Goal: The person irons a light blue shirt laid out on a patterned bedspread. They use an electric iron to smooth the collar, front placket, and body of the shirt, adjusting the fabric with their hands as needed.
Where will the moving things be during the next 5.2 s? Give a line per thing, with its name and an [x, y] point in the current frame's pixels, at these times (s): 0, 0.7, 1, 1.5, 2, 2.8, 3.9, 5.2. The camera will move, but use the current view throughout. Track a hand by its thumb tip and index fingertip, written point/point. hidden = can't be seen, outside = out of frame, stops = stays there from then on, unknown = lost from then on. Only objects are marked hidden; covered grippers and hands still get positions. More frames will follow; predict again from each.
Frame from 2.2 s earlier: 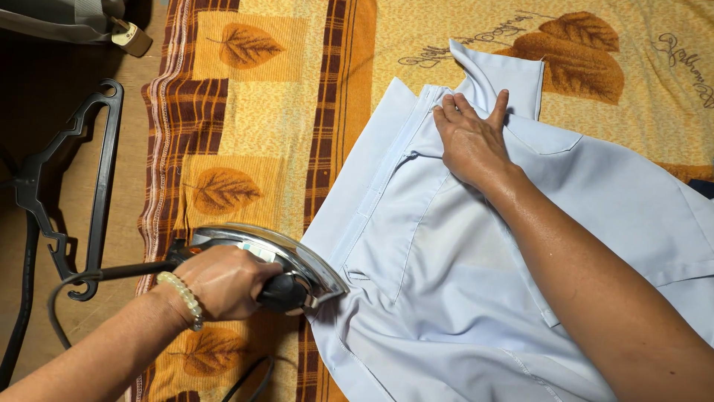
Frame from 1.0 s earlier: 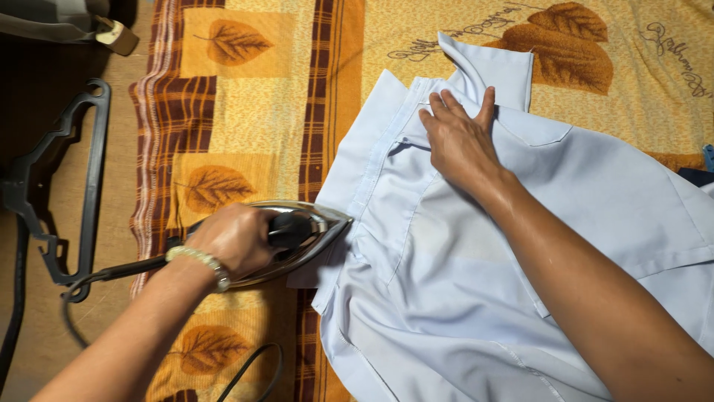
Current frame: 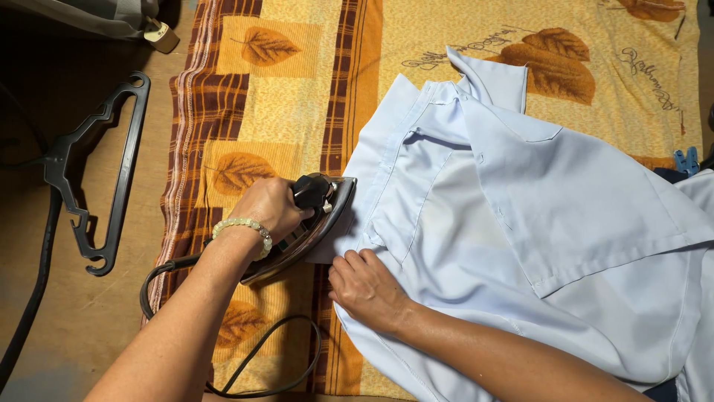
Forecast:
black and chrome electric iron: [296, 223] [320, 223] [344, 166] [349, 146] [324, 218] [355, 131] [351, 150] [314, 218]
light blue button-up shirt: [502, 234] [498, 217] [501, 207] [489, 207] [489, 212] [482, 208] [487, 202] [486, 212]
left hand: [309, 213]/[292, 209] [331, 209]/[313, 204] [362, 146]/[343, 141] [362, 126]/[349, 121] [331, 200]/[315, 196] [372, 103]/[353, 96] [364, 128]/[348, 123] [318, 212]/[307, 209]
right hand: [335, 290]/[340, 274] [342, 315]/[355, 308] [386, 163]/[395, 141] [394, 99]/[394, 91] [398, 140]/[395, 123] [394, 100]/[396, 73] [425, 107]/[418, 90] [377, 135]/[370, 103]

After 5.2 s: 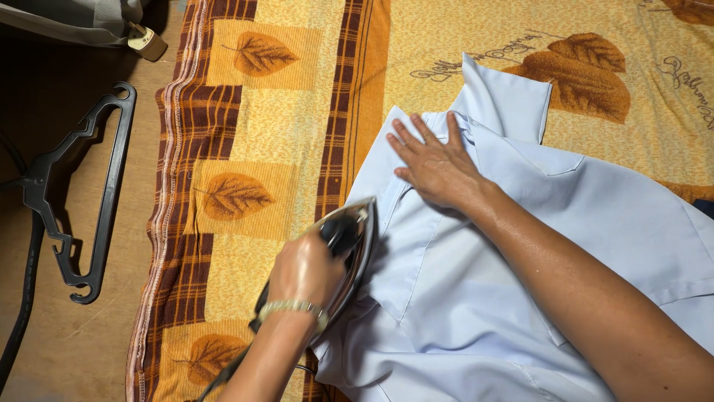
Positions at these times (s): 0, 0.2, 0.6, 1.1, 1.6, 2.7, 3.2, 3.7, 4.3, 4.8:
black and chrome electric iron: [329, 262] [359, 207] [393, 123] [385, 154] [410, 121] [376, 155] [372, 168] [351, 229] [400, 120] [339, 252]
light blue button-up shirt: [513, 262] [516, 259] [507, 251] [508, 254] [512, 251] [509, 249] [507, 240] [499, 246] [506, 248] [505, 250]
left hand: [334, 256]/[321, 251] [371, 196]/[357, 188] [408, 99]/[394, 87] [399, 132]/[383, 122] [430, 99]/[420, 87] [392, 130]/[377, 123] [387, 150]/[374, 144] [358, 215]/[342, 213] [417, 97]/[405, 85] [343, 245]/[333, 235]
right hand: [397, 170]/[390, 135] [436, 135]/[430, 107] [465, 133]/[468, 107] [472, 141]/[479, 124] [472, 141]/[479, 126] [445, 168]/[439, 152] [481, 131]/[481, 117] [546, 95]/[552, 105] [546, 95]/[556, 99] [424, 136]/[424, 111]

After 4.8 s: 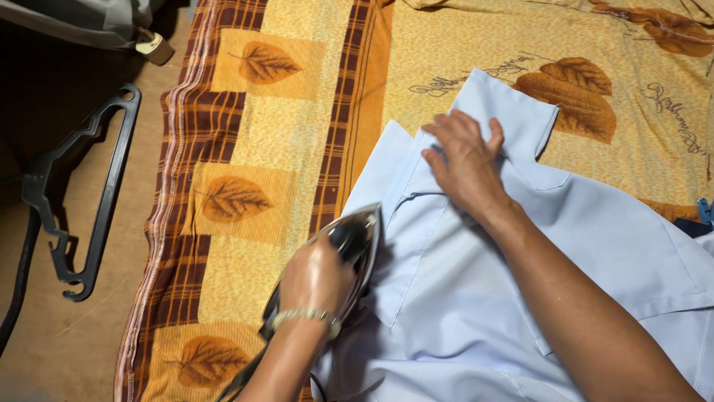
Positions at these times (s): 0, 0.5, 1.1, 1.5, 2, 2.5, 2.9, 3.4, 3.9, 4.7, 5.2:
black and chrome electric iron: [335, 268] [307, 278] [285, 279] [290, 293] [296, 281] [362, 162] [337, 248] [334, 252] [361, 153] [330, 257] [374, 154]
light blue button-up shirt: [502, 274] [502, 277] [496, 290] [490, 294] [495, 280] [495, 280] [502, 278] [501, 272] [497, 270] [503, 272] [502, 272]
left hand: [339, 261]/[330, 251] [317, 268]/[307, 252] [300, 262]/[285, 255] [303, 282]/[295, 264] [318, 274]/[306, 263] [382, 142]/[371, 129] [345, 237]/[339, 230] [346, 247]/[340, 239] [379, 124]/[369, 113] [337, 251]/[330, 243] [391, 133]/[379, 120]
right hand: [425, 155]/[426, 131] [404, 190]/[392, 176] [380, 212]/[370, 192] [328, 251]/[325, 241] [347, 176]/[337, 165] [448, 143]/[435, 131] [423, 171]/[412, 159] [431, 168]/[422, 155] [434, 166]/[422, 146] [439, 172]/[426, 147] [447, 168]/[437, 137]

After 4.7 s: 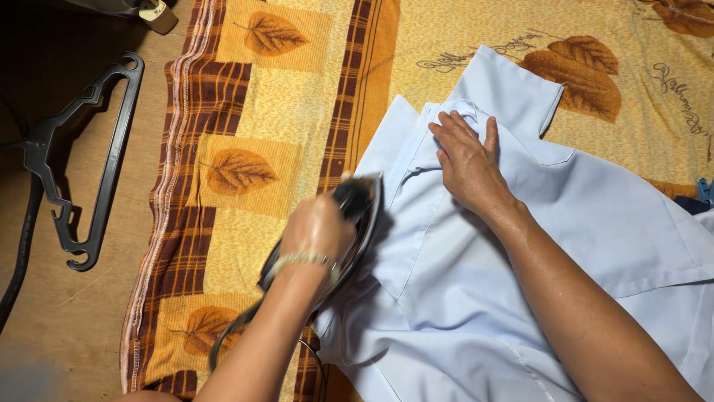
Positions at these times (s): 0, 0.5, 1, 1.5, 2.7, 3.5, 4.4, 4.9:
black and chrome electric iron: [335, 234] [382, 130] [346, 243] [358, 219] [284, 215] [216, 174] [205, 187] [205, 187]
light blue button-up shirt: [504, 251] [504, 252] [509, 253] [511, 250] [517, 244] [513, 240] [576, 131] outside
left hand: [341, 229]/[334, 221] [398, 112]/[385, 99] [349, 239]/[337, 227] [357, 217]/[350, 209] [282, 197]/[275, 193] [232, 191]/[209, 182] [489, 299]/[441, 227] outside
right hand: [443, 153]/[432, 128] [452, 149]/[443, 118] [438, 158]/[425, 129] [435, 159]/[419, 133] [391, 218]/[387, 199] [362, 308]/[369, 302] outside unknown

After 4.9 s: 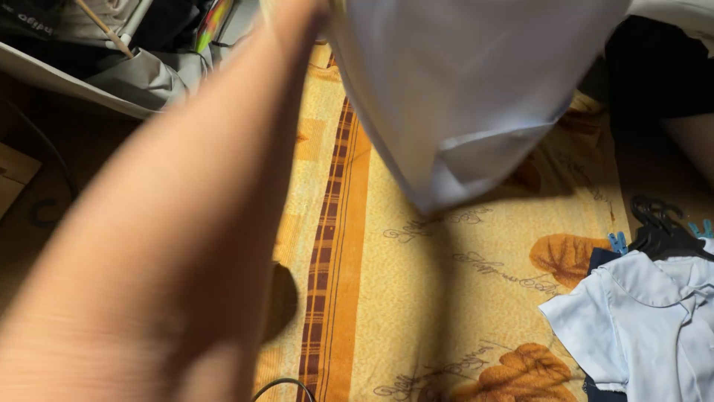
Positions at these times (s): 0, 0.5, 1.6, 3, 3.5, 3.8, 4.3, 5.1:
black and chrome electric iron: [174, 288] [174, 288] [174, 288] [283, 343] [400, 278] [351, 286] [261, 303] [366, 256]
light blue button-up shirt: [474, 89] [480, 58] [391, 199] [402, 214] [399, 214] [405, 212] [399, 217] [398, 206]
left hand: [320, 21]/[319, 19] [294, 83]/[303, 81] [298, 333]/[275, 323] [302, 360]/[297, 348] [447, 281]/[445, 274] [399, 285]/[387, 280] [282, 297]/[273, 297] [407, 247]/[399, 238]

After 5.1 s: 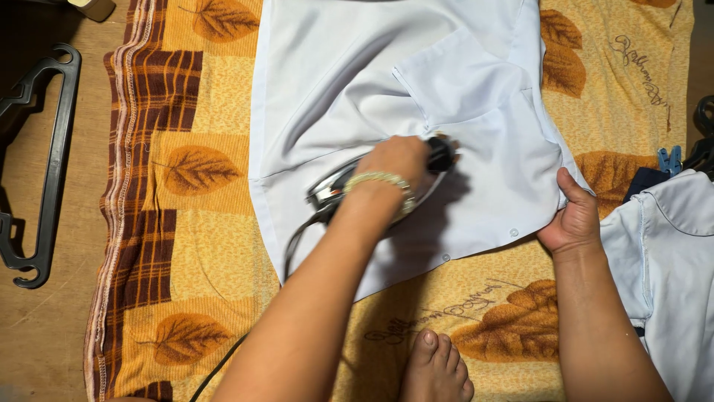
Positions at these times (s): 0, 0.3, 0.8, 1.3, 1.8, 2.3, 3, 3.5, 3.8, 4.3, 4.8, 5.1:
black and chrome electric iron: [385, 182] [280, 223] [347, 223] [440, 215] [301, 267] [386, 236] [365, 218] [349, 222] [429, 215] [389, 196] [361, 240] [437, 223]
left hand: [424, 175]/[413, 165] [300, 211]/[279, 209] [388, 230]/[367, 225] [486, 228]/[479, 214] [315, 273]/[317, 269] [417, 261]/[408, 248] [404, 220]/[385, 212] [378, 234]/[366, 225] [457, 240]/[451, 232] [423, 207]/[417, 196] [398, 249]/[385, 247] [474, 240]/[467, 229]
right hand: [560, 169]/[548, 150] [559, 172]/[546, 155] [566, 174]/[557, 155] [567, 179]/[571, 183] [559, 184]/[565, 174] [552, 189]/[560, 181] [554, 191]/[562, 186] [545, 194]/[557, 192] stops

